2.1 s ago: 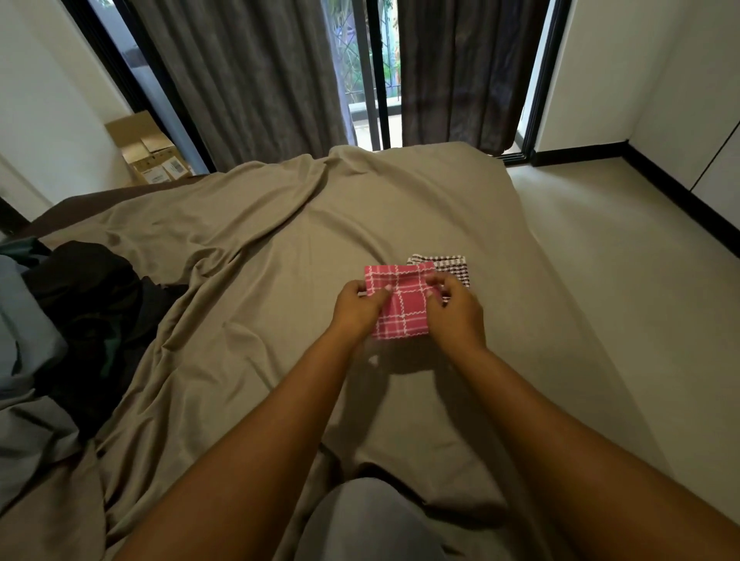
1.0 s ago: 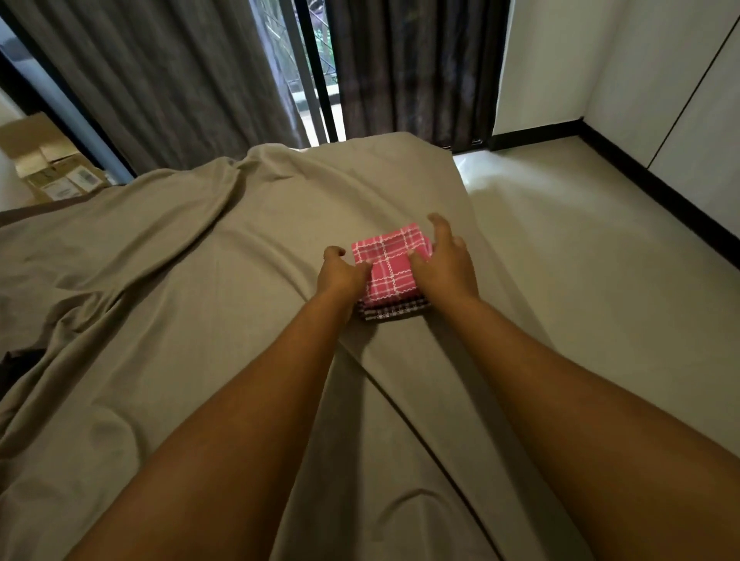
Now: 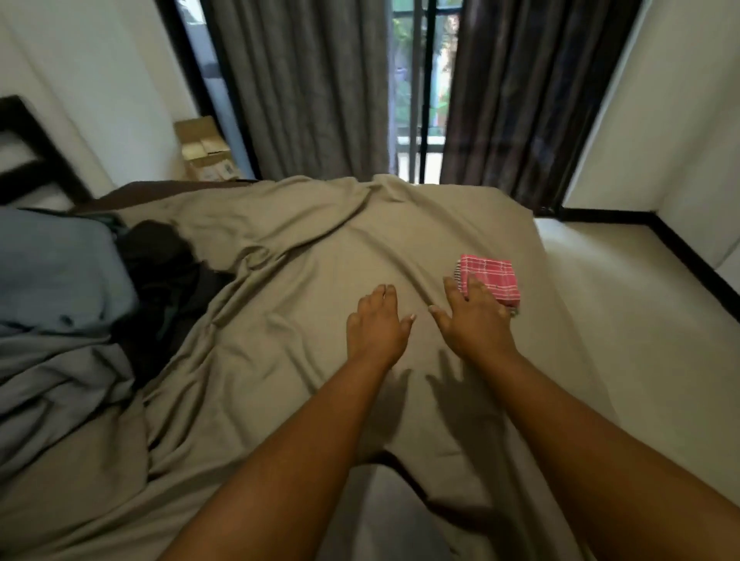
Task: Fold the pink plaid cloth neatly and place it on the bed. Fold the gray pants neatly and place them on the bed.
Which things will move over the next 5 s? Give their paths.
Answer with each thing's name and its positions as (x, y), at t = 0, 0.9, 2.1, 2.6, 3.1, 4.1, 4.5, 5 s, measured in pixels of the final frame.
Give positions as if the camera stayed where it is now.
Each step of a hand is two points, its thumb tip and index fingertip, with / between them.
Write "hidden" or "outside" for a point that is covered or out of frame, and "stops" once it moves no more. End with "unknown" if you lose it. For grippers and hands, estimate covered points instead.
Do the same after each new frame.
blue-gray pants: (60, 268) (60, 268) (114, 294) (174, 304) (281, 294) (410, 352) (426, 342) (444, 344)
left hand: (406, 310)/(381, 282) (39, 369)/outside (172, 312)/(198, 314) (68, 319)/(60, 315) (315, 352)/(327, 345) (432, 239)/(446, 244) (495, 198)/(482, 158) (471, 307)/(449, 267)
right hand: (425, 305)/(443, 274) (13, 405)/(27, 342) (148, 279)/(115, 299) (241, 357)/(222, 331) (368, 282)/(337, 287) (525, 242)/(527, 233) (568, 200)/(547, 188) (645, 162)/(604, 170)

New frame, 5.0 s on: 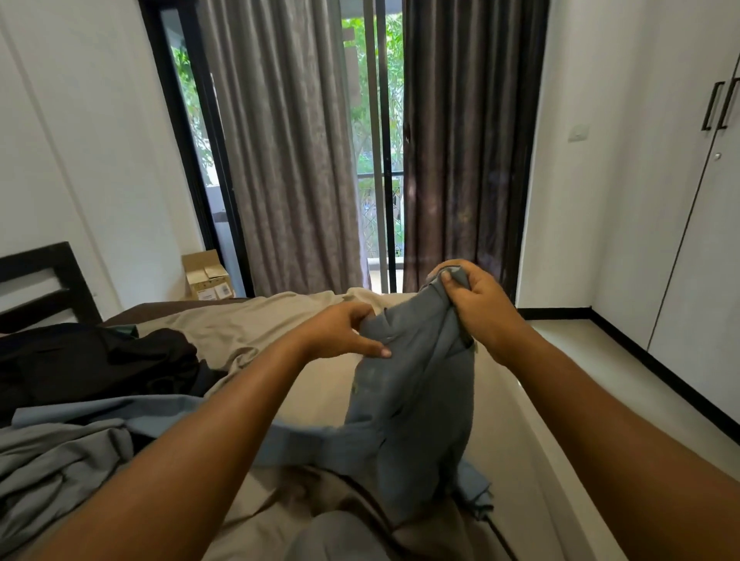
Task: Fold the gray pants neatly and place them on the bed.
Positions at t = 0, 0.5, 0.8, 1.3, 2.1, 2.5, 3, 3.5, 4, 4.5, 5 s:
blue-gray pants: (405, 416) (380, 406) (372, 404) (360, 413) (355, 422) (358, 414) (355, 420) (347, 446) (349, 441) (355, 441) (355, 451)
left hand: (388, 354)/(377, 334) (303, 306)/(299, 310) (282, 307)/(283, 313) (263, 303)/(258, 315) (252, 347)/(251, 342) (258, 336)/(257, 327) (257, 367)/(270, 363) (270, 512)/(277, 486) (298, 444)/(304, 439) (319, 439)/(317, 432) (311, 536)/(328, 512)
right hand: (447, 271)/(432, 276) (445, 305)/(446, 293) (452, 318)/(456, 313) (439, 347)/(439, 344) (448, 325)/(450, 320) (452, 328)/(449, 321) (463, 365)/(457, 358) (466, 480)/(459, 474) (433, 435)/(438, 446) (426, 450)/(417, 435) (417, 524)/(407, 496)

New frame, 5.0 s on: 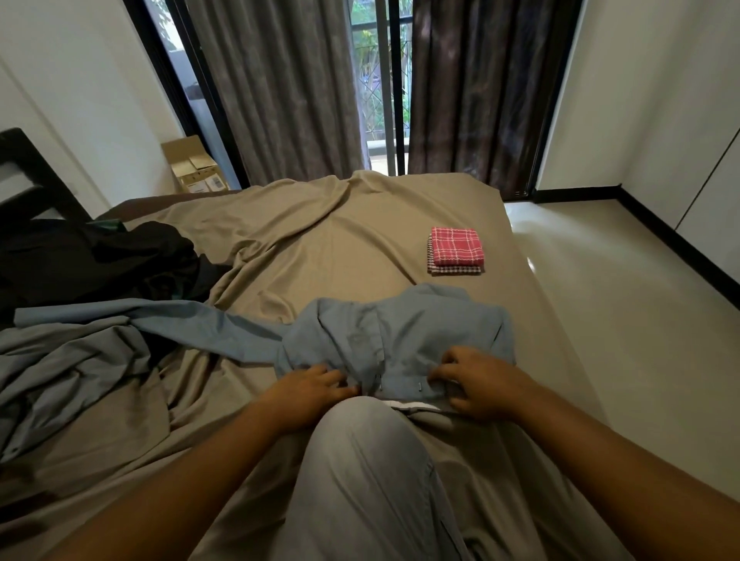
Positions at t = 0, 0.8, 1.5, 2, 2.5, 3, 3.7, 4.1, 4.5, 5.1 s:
blue-gray pants: (376, 338) (381, 340) (383, 330) (382, 325) (377, 320) (377, 319) (387, 340) (382, 344) (379, 338) (398, 178)
left hand: (337, 413)/(352, 392) (370, 393)/(374, 382) (418, 371)/(420, 369) (414, 349)/(409, 359) (409, 346)/(411, 350) (412, 347)/(417, 346) (351, 413)/(375, 381) (343, 415)/(352, 393) (349, 387)/(351, 373) (394, 1)/outside
right hand: (442, 401)/(431, 377) (442, 410)/(442, 383) (433, 373)/(433, 366) (413, 360)/(411, 349) (415, 352)/(420, 349) (426, 345)/(427, 346) (440, 401)/(448, 400) (460, 425)/(441, 402) (440, 385)/(437, 383) outside

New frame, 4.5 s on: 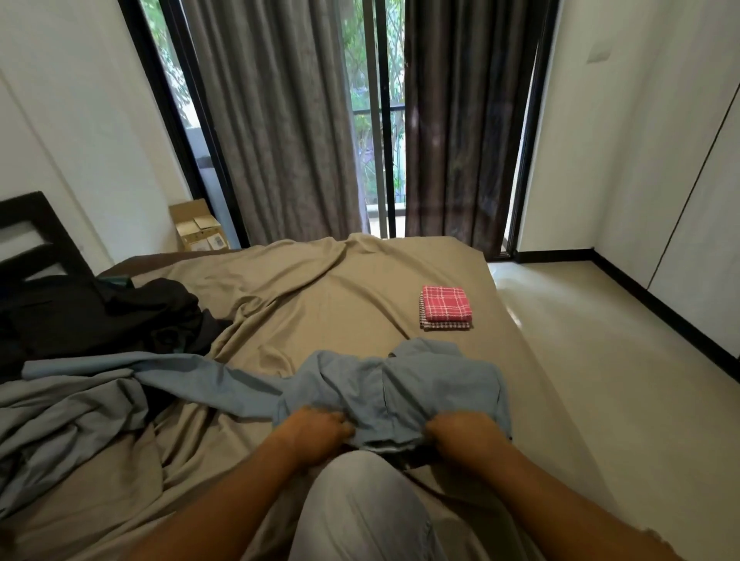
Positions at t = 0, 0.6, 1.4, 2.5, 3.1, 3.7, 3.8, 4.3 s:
blue-gray pants: (376, 391) (395, 247) (418, 193) (420, 171) (445, 169) (409, 186) (407, 186) (371, 200)
left hand: (347, 441)/(349, 427) (392, 122)/(372, 103) outside outside outside outside outside outside
right hand: (435, 438)/(433, 436) (422, 93)/(438, 118) outside outside outside outside outside (368, 51)/(384, 34)

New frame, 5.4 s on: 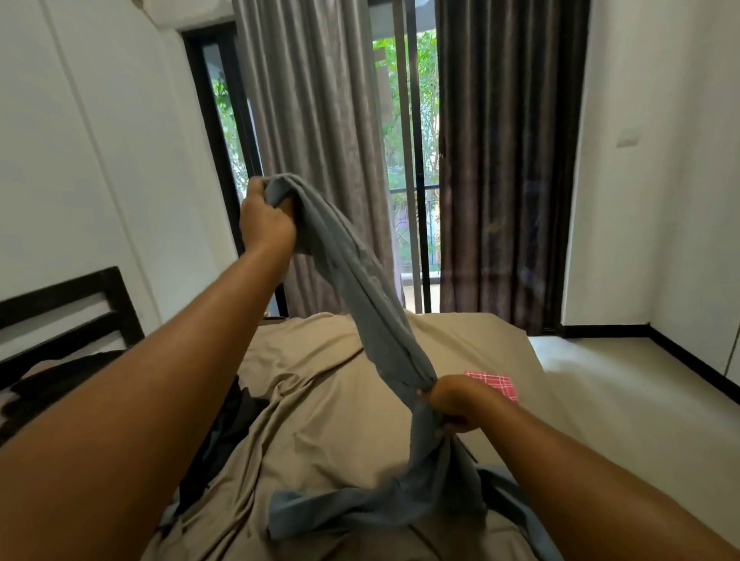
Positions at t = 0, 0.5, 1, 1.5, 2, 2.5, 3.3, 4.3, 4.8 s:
blue-gray pants: (393, 353) (320, 190) (391, 367) (396, 391) (421, 424) (439, 414) (418, 468) (400, 412) (399, 407)
left hand: (284, 192)/(281, 187) (245, 104)/(234, 87) (385, 495)/(379, 473) (377, 489)/(375, 460) (391, 547)/(407, 523) (399, 549)/(419, 527) outside (371, 400)/(377, 408) (372, 393)/(366, 397)
right hand: (412, 408)/(429, 419) (367, 202)/(377, 178) (376, 482)/(365, 434) (432, 477)/(420, 473) (469, 545)/(447, 531) (476, 542)/(475, 538) outside (415, 378)/(412, 390) (417, 384)/(407, 384)

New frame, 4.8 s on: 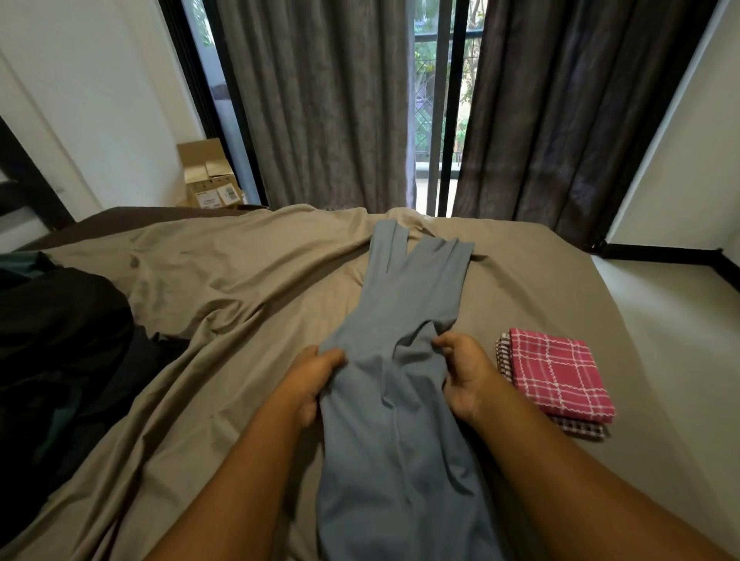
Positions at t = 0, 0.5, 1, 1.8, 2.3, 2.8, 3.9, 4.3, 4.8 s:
blue-gray pants: (393, 387) (399, 384) (407, 398) (399, 375) (401, 349) (403, 355) outside outside outside
left hand: (349, 353)/(341, 354) (373, 331)/(381, 333) (392, 311)/(397, 312) (390, 264)/(362, 264) (381, 256)/(373, 255) (375, 272)/(364, 251) outside outside outside
right hand: (428, 346)/(410, 341) (422, 344)/(403, 341) (437, 356)/(409, 358) (408, 232)/(418, 254) (421, 255)/(417, 236) (410, 256)/(422, 243) outside outside outside

